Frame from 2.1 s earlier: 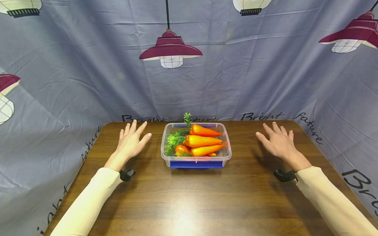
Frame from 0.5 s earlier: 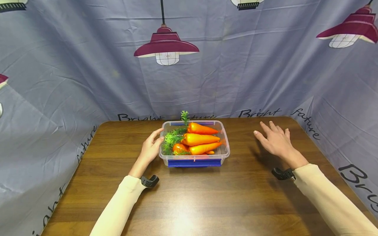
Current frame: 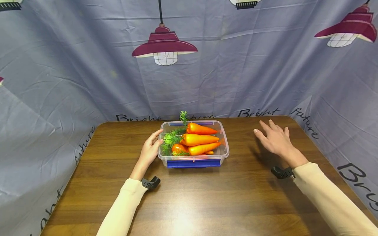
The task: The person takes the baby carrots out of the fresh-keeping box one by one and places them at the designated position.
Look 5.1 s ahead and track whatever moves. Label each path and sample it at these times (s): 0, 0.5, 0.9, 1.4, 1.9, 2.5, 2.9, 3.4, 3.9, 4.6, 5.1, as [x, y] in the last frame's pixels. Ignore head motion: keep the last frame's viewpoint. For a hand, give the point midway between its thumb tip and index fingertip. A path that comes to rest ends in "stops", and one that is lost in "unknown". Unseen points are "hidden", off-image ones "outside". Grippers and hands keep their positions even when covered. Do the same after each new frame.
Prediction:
orange carrot with green top: [198, 140] [198, 140] [198, 140] [198, 140] [198, 140] [196, 140] [196, 140] [196, 138] [213, 126] [237, 132] [242, 139]
right hand: [262, 125] [262, 123] [259, 120] [237, 122] [207, 129] [193, 139] [193, 140] [194, 137] [212, 117] [240, 119] [245, 128]

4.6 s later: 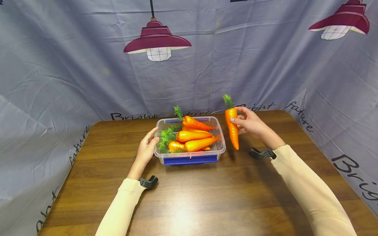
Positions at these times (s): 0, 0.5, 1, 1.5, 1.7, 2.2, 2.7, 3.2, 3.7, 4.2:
orange carrot with green top: [233, 127] [238, 135] [232, 141] stops
right hand: [235, 114] [241, 124] [237, 131] [239, 132] [239, 132] [242, 131] [244, 125] [229, 119] [206, 128] [200, 141]

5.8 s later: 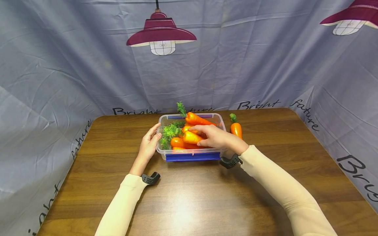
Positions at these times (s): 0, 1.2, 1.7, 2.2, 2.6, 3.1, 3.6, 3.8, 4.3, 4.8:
orange carrot with green top: [197, 139] [227, 120] [244, 126] [251, 131] [250, 136] stops
right hand: [196, 137] [233, 109] [249, 116] [255, 121] [254, 127] stops

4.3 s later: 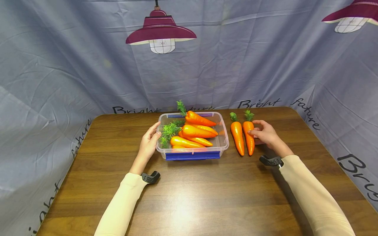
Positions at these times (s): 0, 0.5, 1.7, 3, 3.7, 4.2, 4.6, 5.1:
right hand: [254, 127] [255, 127] [256, 127] [228, 111] [198, 115] [194, 121] [194, 120] [198, 108]

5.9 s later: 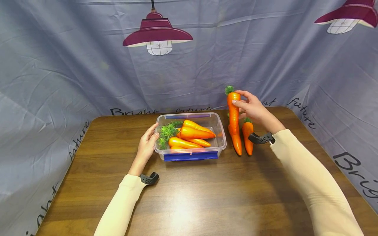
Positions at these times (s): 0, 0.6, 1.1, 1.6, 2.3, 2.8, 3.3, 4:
reddish-orange carrot with green top: [234, 111] [252, 116] [262, 126] [261, 131] [253, 134] stops
right hand: [237, 96] [256, 104] [266, 116] [266, 120] [259, 128] [260, 130] [260, 131] [264, 128]

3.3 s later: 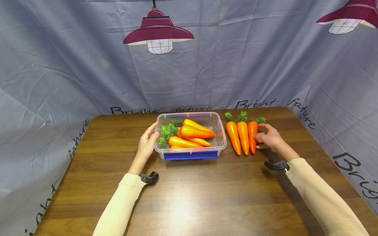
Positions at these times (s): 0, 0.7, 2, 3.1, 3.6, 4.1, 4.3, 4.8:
orange carrot with green top: [196, 132] [196, 132] [196, 132] [193, 134] [193, 135] [194, 132] [196, 126] [212, 117]
right hand: [260, 131] [264, 128] [215, 112] [190, 133] [189, 133] [190, 127] [193, 122] [210, 105]

